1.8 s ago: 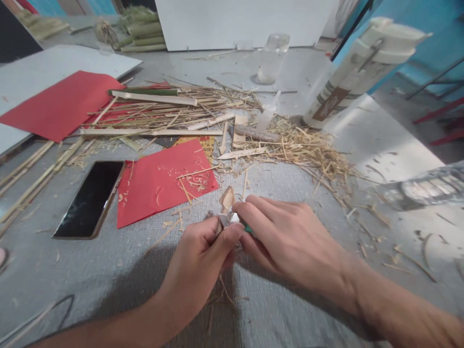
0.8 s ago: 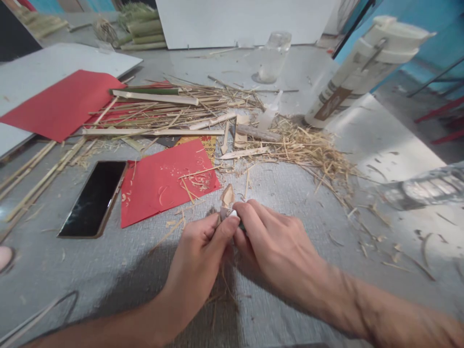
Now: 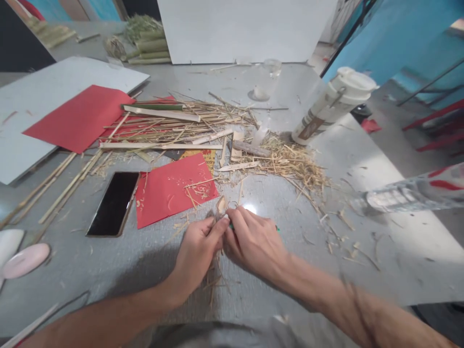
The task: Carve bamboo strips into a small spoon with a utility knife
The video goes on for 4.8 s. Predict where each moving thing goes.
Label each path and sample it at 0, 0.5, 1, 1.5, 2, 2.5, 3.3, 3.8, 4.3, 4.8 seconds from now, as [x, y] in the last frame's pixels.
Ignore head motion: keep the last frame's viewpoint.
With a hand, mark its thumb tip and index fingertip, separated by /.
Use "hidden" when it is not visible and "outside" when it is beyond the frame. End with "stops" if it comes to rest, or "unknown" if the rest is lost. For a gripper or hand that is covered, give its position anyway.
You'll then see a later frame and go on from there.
small bamboo spoon: [221, 211] [217, 197] [218, 202] [215, 200] [261, 144] [241, 164] [224, 160] [228, 147] [230, 149] [224, 148]
green and black utility knife: [229, 221] [229, 208] [231, 213] [232, 210] [351, 104] [281, 162] [256, 161] [259, 163] [257, 163] [250, 166]
left hand: [226, 217]/[212, 240] [224, 209]/[218, 221] [222, 210]/[215, 230] [222, 207]/[220, 223] [265, 153]/[275, 167] [275, 152]/[267, 172] [253, 152]/[243, 174] [254, 158]/[242, 178] [255, 155]/[238, 182] [248, 147]/[219, 188]
right hand: [227, 224]/[226, 225] [220, 216]/[225, 208] [222, 218]/[228, 211] [223, 213]/[227, 208] [324, 113]/[304, 126] [273, 167]/[278, 178] [253, 167]/[247, 167] [257, 171]/[243, 159] [253, 169]/[249, 168] [246, 172]/[236, 156]

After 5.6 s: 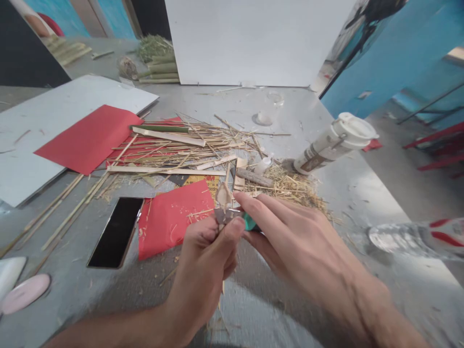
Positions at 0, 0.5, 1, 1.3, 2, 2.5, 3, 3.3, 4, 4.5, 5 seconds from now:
small bamboo spoon: [223, 205] [222, 206] [230, 208] [234, 208] [227, 208] [225, 209] [229, 211] [236, 210] [240, 213] [238, 212] [237, 211]
green and black utility knife: [249, 222] [249, 223] [257, 224] [259, 224] [251, 223] [251, 224] [256, 225] [269, 224] [282, 211] [270, 207] [281, 203]
left hand: [251, 214]/[219, 249] [251, 213]/[221, 250] [252, 218]/[229, 248] [256, 224]/[237, 250] [248, 212]/[226, 250] [254, 215]/[221, 258] [255, 221]/[223, 263] [255, 228]/[242, 248] [246, 217]/[242, 231] [242, 214]/[250, 230] [240, 213]/[253, 232]
right hand: [244, 226]/[234, 202] [247, 224]/[237, 201] [252, 228]/[242, 205] [253, 233]/[247, 214] [246, 224]/[238, 201] [246, 223]/[240, 204] [247, 226]/[241, 208] [260, 235]/[253, 211] [277, 210]/[289, 226] [266, 213]/[276, 224] [271, 207]/[272, 216]

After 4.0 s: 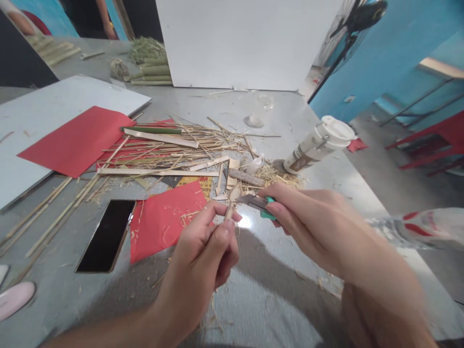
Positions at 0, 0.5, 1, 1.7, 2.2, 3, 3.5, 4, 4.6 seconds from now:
small bamboo spoon: [230, 211] [227, 209] [226, 208] [228, 204] [228, 202] [222, 201] [222, 201] [217, 198] [231, 221]
green and black utility knife: [268, 207] [258, 204] [267, 200] [255, 217] [249, 222] [242, 218] [242, 218] [237, 215] [294, 229]
left hand: [235, 214]/[231, 227] [231, 211]/[239, 227] [229, 209]/[241, 228] [242, 222]/[232, 244] [230, 219]/[220, 245] [227, 211]/[218, 236] [227, 215]/[216, 238] [226, 205]/[212, 232] [243, 232]/[240, 245]
right hand: [262, 205]/[275, 221] [253, 210]/[263, 220] [257, 203]/[259, 213] [241, 227]/[245, 218] [238, 233]/[242, 220] [238, 220]/[235, 210] [238, 224]/[237, 213] [234, 218]/[236, 212] [271, 241]/[256, 216]

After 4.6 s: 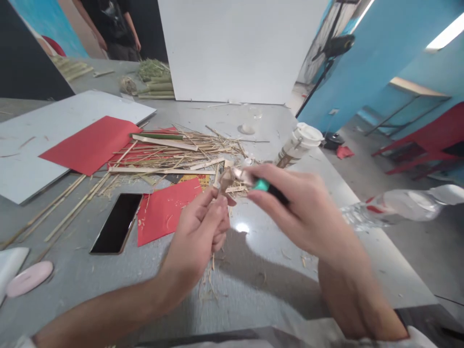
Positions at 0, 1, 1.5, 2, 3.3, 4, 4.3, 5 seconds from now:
small bamboo spoon: [223, 188] [224, 229] [218, 225] stops
green and black utility knife: [262, 186] [241, 222] [242, 221] [231, 231] [230, 231] [226, 233] [226, 234] [229, 233]
left hand: [230, 191]/[230, 206] [227, 232]/[223, 244] [223, 229]/[224, 236] [228, 234]/[222, 244] [224, 231]/[223, 241] [222, 232]/[212, 248] [221, 231]/[211, 248] [224, 234]/[218, 248]
right hand: [246, 191]/[240, 183] [227, 219]/[223, 217] [235, 226]/[234, 220] [226, 237]/[225, 218] [220, 241]/[224, 220] [217, 243]/[224, 228] stops

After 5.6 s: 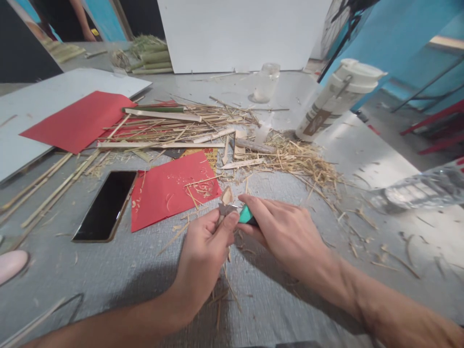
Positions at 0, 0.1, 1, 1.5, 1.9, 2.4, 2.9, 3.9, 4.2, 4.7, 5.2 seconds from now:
left hand: [240, 210]/[228, 234] [240, 210]/[227, 235] [240, 212]/[232, 236] [241, 211]/[231, 234] [241, 209]/[230, 234] [239, 209]/[237, 236] [240, 209]/[232, 236] [239, 211]/[237, 228] [239, 213]/[242, 229] [237, 210]/[230, 234] [233, 204]/[225, 228]

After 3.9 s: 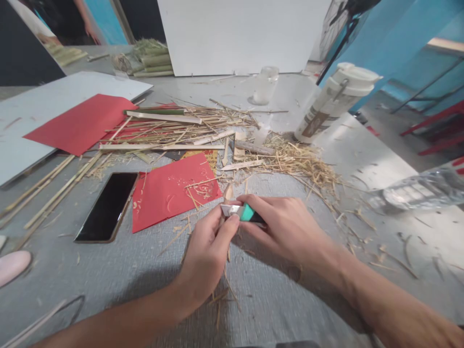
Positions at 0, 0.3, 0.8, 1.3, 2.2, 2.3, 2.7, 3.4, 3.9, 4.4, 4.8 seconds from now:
small bamboo spoon: [228, 199] [232, 201] [230, 201] [222, 205] [229, 218] [228, 215] [231, 197] [258, 209] [238, 180] stops
green and black utility knife: [247, 213] [248, 214] [245, 214] [250, 210] [279, 194] [271, 193] [285, 188] [291, 177] [252, 195] [247, 200] [247, 201]
left hand: [238, 212]/[236, 229] [239, 213]/[242, 230] [236, 210]/[229, 235] [233, 205]/[224, 228] [229, 203]/[232, 209] [229, 201]/[229, 203] [234, 196]/[234, 202] [261, 228]/[261, 235] [238, 201]/[242, 208] [237, 201]/[240, 212] [235, 202]/[239, 218]
right hand: [236, 221]/[239, 206] [238, 221]/[240, 206] [236, 219]/[242, 206] [237, 218]/[242, 206] [253, 188]/[259, 201] [244, 200]/[256, 206] [255, 190]/[261, 194] [266, 176]/[268, 180] [248, 199]/[251, 199] [242, 205]/[245, 205] [243, 207]/[243, 204]

